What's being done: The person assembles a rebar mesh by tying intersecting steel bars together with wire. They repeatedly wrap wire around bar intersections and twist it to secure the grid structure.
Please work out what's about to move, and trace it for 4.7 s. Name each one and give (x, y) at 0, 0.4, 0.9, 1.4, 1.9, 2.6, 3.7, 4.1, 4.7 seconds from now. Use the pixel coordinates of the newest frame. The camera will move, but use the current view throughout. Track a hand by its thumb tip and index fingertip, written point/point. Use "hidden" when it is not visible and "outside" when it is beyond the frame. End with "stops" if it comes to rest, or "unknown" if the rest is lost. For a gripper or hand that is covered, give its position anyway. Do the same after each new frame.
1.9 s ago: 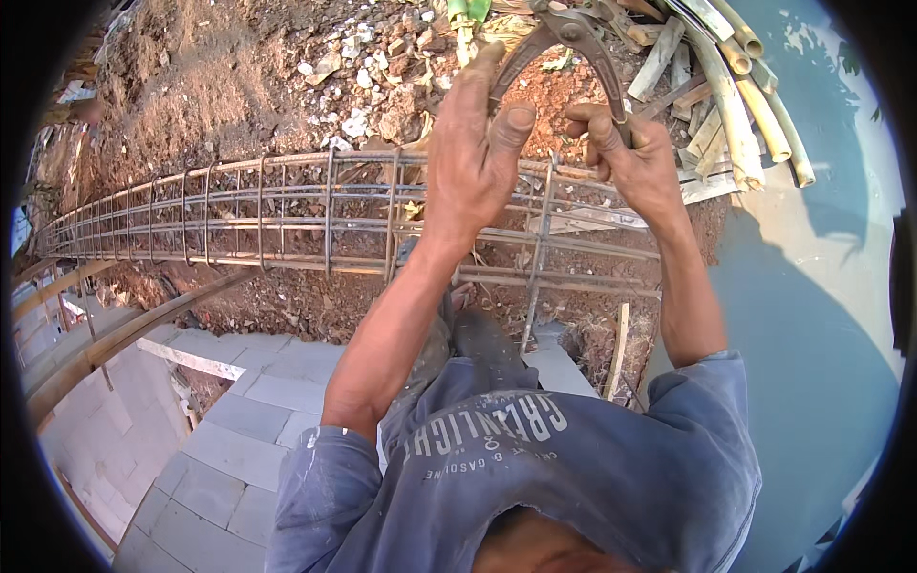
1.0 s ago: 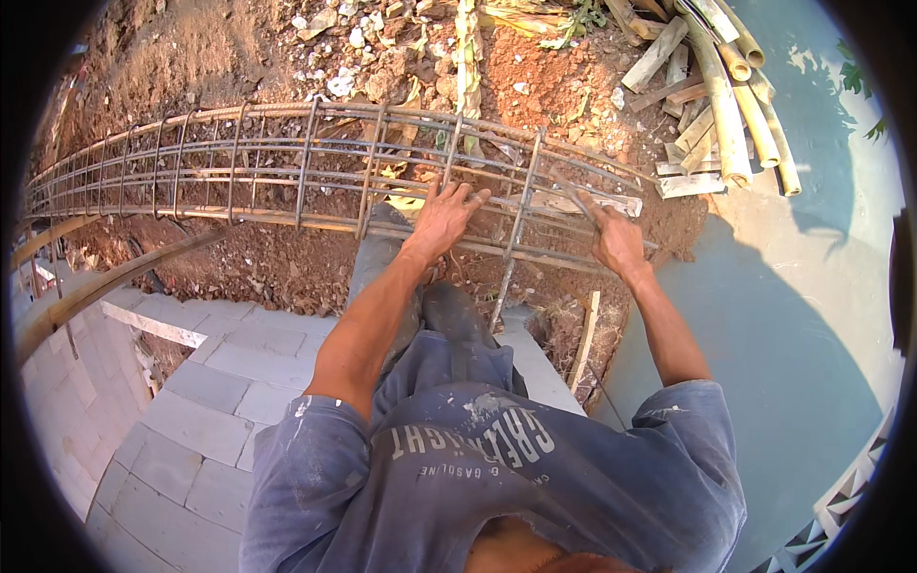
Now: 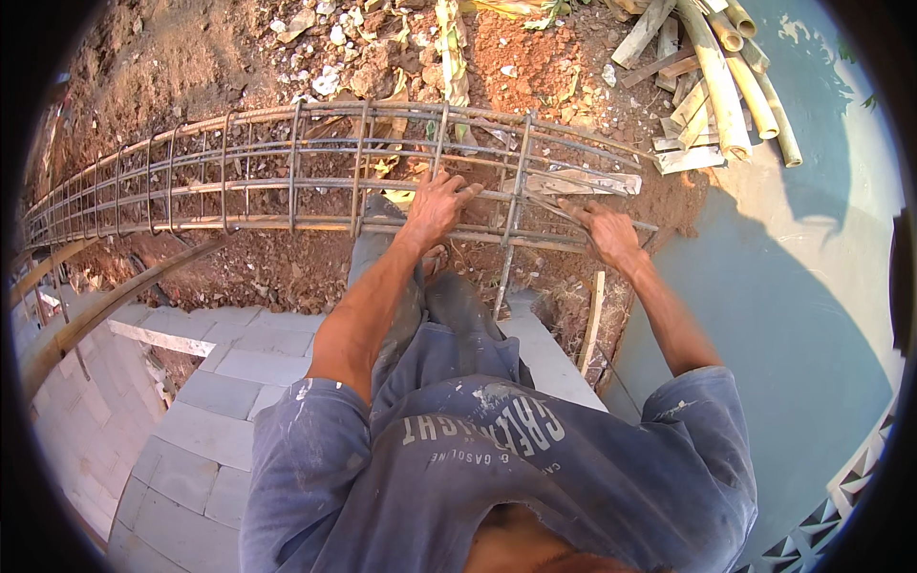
rusty steel pincers: (556, 209) (552, 213) (559, 209) (567, 215) (604, 219) (615, 238) (623, 238) (621, 197) (594, 288)
thin tie wire: hidden hidden hidden hidden hidden (655, 296) (713, 324) hidden hidden
left hand: (457, 206)/(478, 188) (458, 204)/(479, 190) (457, 204)/(477, 190) (461, 206)/(479, 187) (578, 221)/(575, 195) (589, 232)/(599, 191) (592, 226)/(601, 196) (594, 201)/(595, 173) (555, 278)/(565, 254)
right hand: (594, 240)/(567, 200) (591, 241)/(563, 206) (590, 234)/(561, 200) (588, 239)/(564, 208) (609, 211)/(595, 172) (598, 236)/(606, 234) (620, 243)/(617, 184) (626, 187)/(622, 169) (593, 295)/(603, 267)

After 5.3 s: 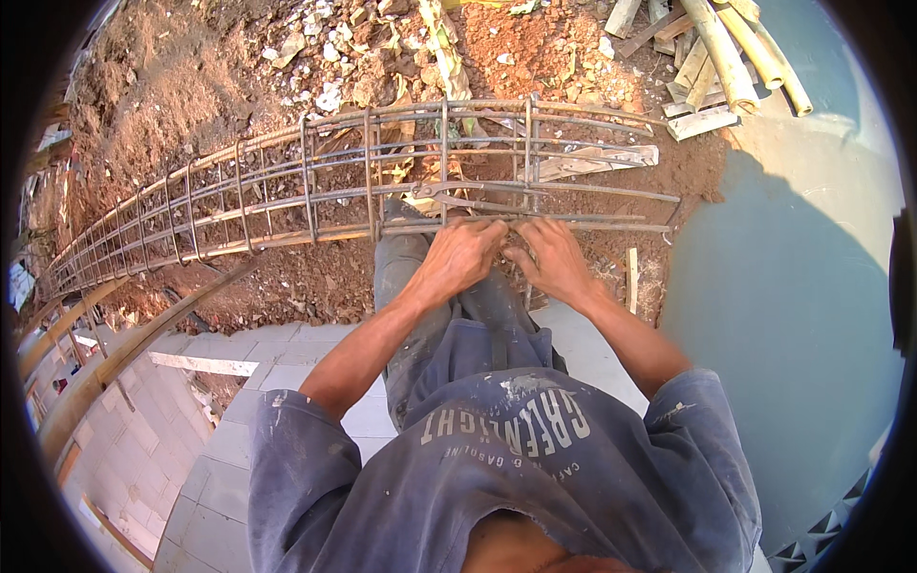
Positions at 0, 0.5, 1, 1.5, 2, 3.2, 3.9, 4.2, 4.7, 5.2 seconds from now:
rusty steel pincers: (507, 229) (473, 193) stops
thin tie wire: hidden (546, 323) (554, 335) (587, 193) (526, 162) (511, 147) stops
left hand: (495, 245)/(498, 233) (555, 235)/(561, 223) (472, 149)/(470, 146) (501, 145)/(493, 135) (506, 143)/(493, 139) (509, 139)/(498, 130) (508, 137)/(505, 137) (500, 164)/(502, 153) (499, 150)/(500, 126) (510, 146)/(512, 123)
right hand: (515, 255)/(519, 221) (556, 332)/(550, 326) (564, 347)/(560, 345) (592, 210)/(591, 196) (539, 166)/(534, 152) (507, 146)/(503, 134) (520, 155)/(515, 156) (515, 141)/(515, 150) (513, 148)/(517, 152) (518, 151)/(519, 153)

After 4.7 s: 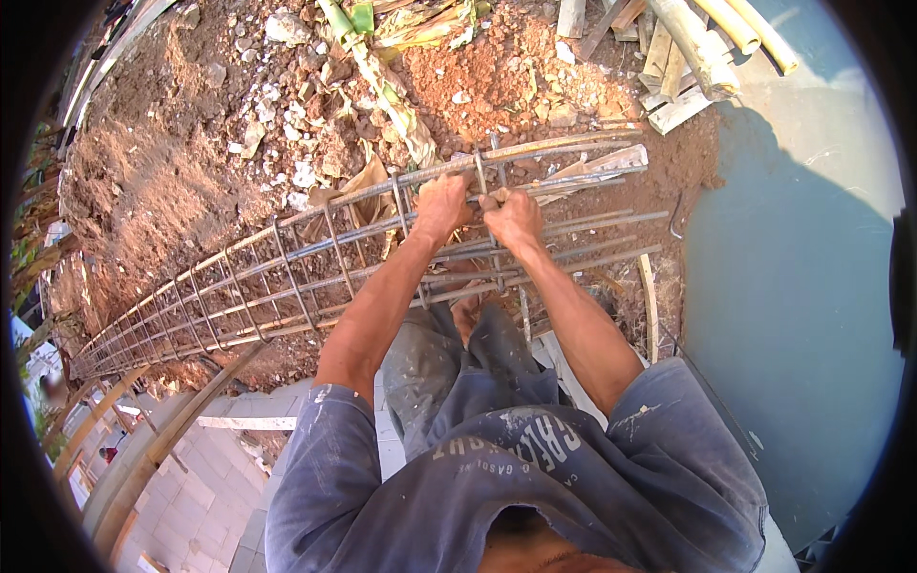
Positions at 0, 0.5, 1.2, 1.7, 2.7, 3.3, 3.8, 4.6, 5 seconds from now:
rusty steel pincers: (458, 252) (458, 252) (458, 252) (458, 252) (458, 252) (458, 252) (434, 259) (547, 172) (539, 174)
thin tie wire: (477, 201) (480, 201) (499, 183) (487, 196) (494, 198) (497, 207) hidden hidden hidden
left hand: (472, 203)/(468, 177) (480, 199)/(479, 171) (482, 190)/(490, 184) (495, 211)/(484, 181) (485, 204)/(486, 193) (494, 201)/(492, 199) (403, 206)/(402, 200) (549, 213)/(540, 198) (548, 210)/(539, 193)
right hand: (483, 201)/(489, 203) (488, 203)/(491, 202) (501, 181)/(502, 184) (493, 184)/(498, 185) (513, 208)/(514, 207) (509, 209)/(519, 213) (476, 268)/(456, 244) (591, 169)/(548, 157) (582, 162)/(548, 156)

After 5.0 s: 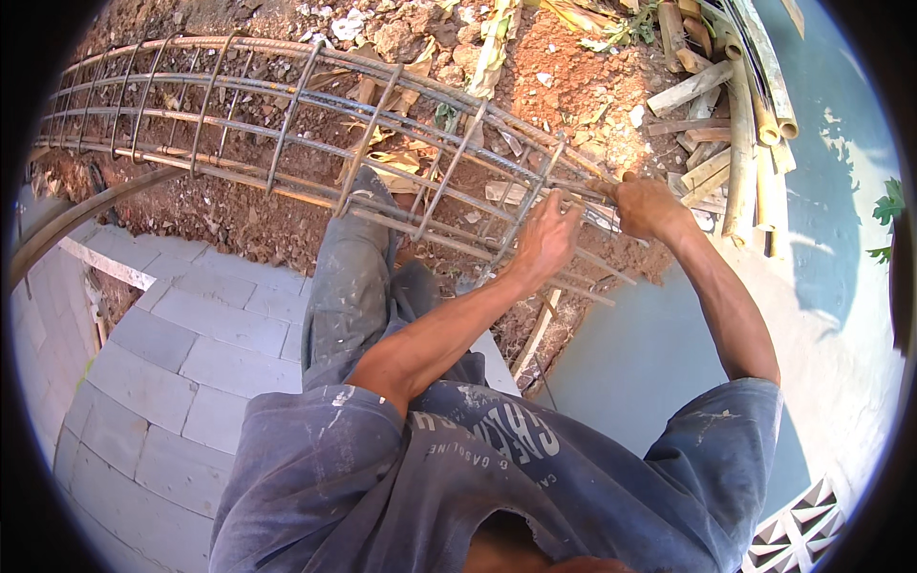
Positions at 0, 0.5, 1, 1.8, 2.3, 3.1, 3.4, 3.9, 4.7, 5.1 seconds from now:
rusty steel pincers: (595, 195) (626, 198) (638, 192) (622, 247) (634, 219) (634, 207) (641, 192) (630, 255) (417, 364) (391, 334)
thin tie wire: hidden hidden hidden (686, 314) (708, 284) hidden hidden (690, 321) (384, 330) (345, 346)
left hand: (574, 224)/(576, 206) (602, 195)/(598, 179) (598, 197)/(604, 176) (608, 240)/(627, 220) (619, 205)/(620, 192) (626, 200)/(630, 181) (633, 193)/(634, 173) (604, 260)/(612, 247) (378, 342)/(380, 331) (347, 362)/(346, 354)
right hand: (631, 213)/(602, 185) (673, 156)/(624, 182) (659, 259)/(680, 229) (613, 251)/(620, 268) (623, 227)/(643, 199) (645, 220)/(650, 179) (657, 190)/(656, 176) (628, 289)/(635, 285) (448, 367)/(448, 318) (433, 351)/(433, 312)

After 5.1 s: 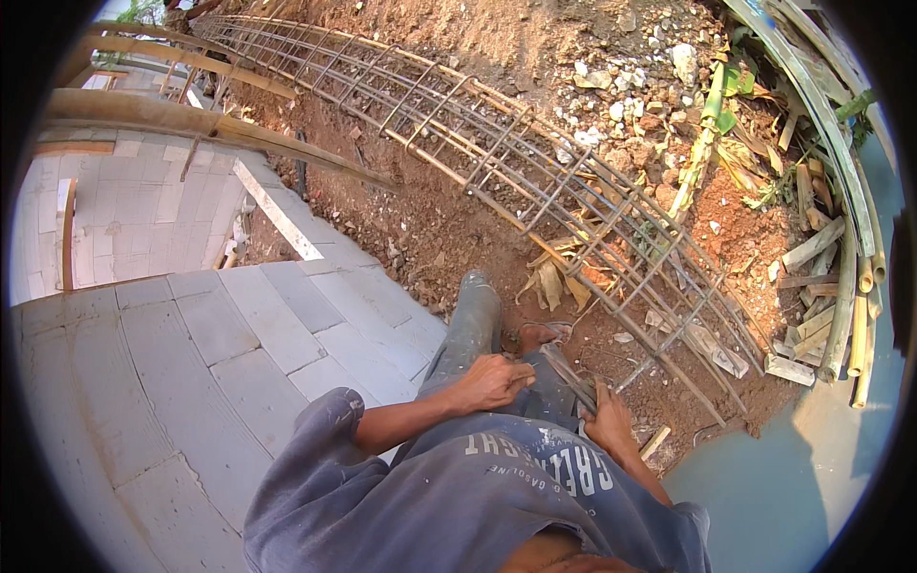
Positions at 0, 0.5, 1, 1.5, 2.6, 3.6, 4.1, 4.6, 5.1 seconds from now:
rusty steel pincers: (570, 377) (574, 331) (337, 102) (231, 57) (260, 96) (345, 104) (354, 108) (366, 98) (349, 111)
thin tie wire: (533, 370) (349, 259) (298, 311) (327, 328) (233, 141) hidden hidden hidden hidden
left hand: (529, 382)/(528, 378) (350, 262)/(358, 264) (310, 332)/(318, 328) (338, 341)/(340, 333) (233, 141)/(237, 137) (231, 84)/(237, 80) (220, 97)/(225, 95) (216, 101)/(221, 97) (225, 92)/(230, 89)
right hand: (584, 412)/(596, 381) (574, 365)/(589, 349) (313, 158)/(326, 145) (212, 89)/(220, 82) (259, 86)/(271, 87) (323, 118)/(341, 117) (348, 96)/(358, 116) (361, 87)/(365, 105) (349, 95)/(362, 109)

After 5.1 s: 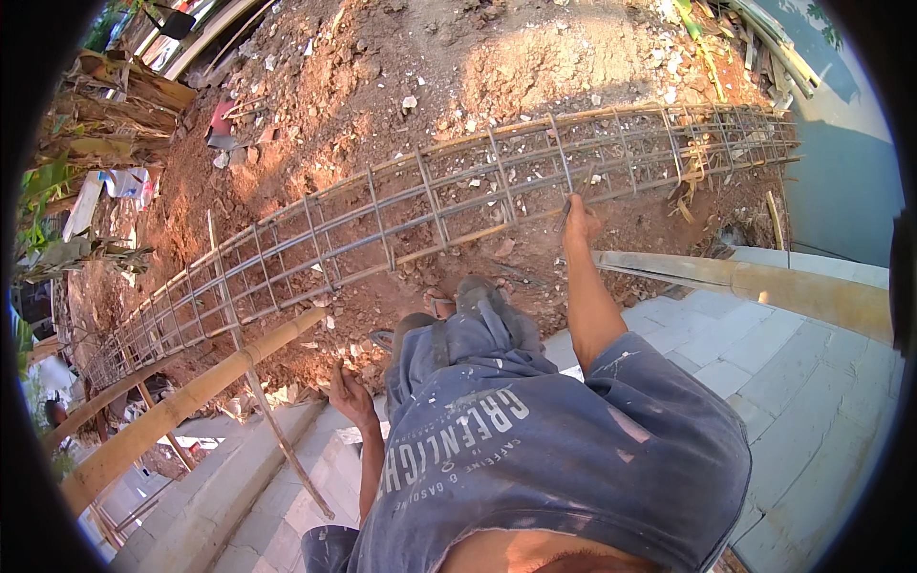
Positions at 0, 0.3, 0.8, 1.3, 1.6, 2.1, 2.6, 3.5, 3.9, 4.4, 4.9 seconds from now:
rusty steel pincers: (567, 212) (532, 192) (522, 197) stops
thin tie wire: hidden hidden (397, 318) (474, 317) (468, 319) (520, 285) (535, 298) (511, 249) (489, 257) (492, 259) (459, 230)
left hand: (342, 371)/(339, 361) (339, 371)/(334, 360) (386, 344)/(392, 324) (456, 320)/(475, 308) (450, 316)/(463, 305) (461, 211)/(469, 200) (475, 208)/(471, 200) (471, 211)/(467, 213) (432, 215)/(419, 207) (438, 221)/(428, 223) (438, 216)/(426, 230)
right hand: (569, 194)/(582, 199) (552, 213)/(550, 185) (491, 270)/(485, 254) (481, 328)/(484, 324) (475, 328)/(478, 326) (523, 300)/(525, 298) (537, 305)/(535, 304) (514, 250)/(509, 249) (492, 259)/(488, 259) (496, 261)/(491, 259) (465, 235)/(458, 235)

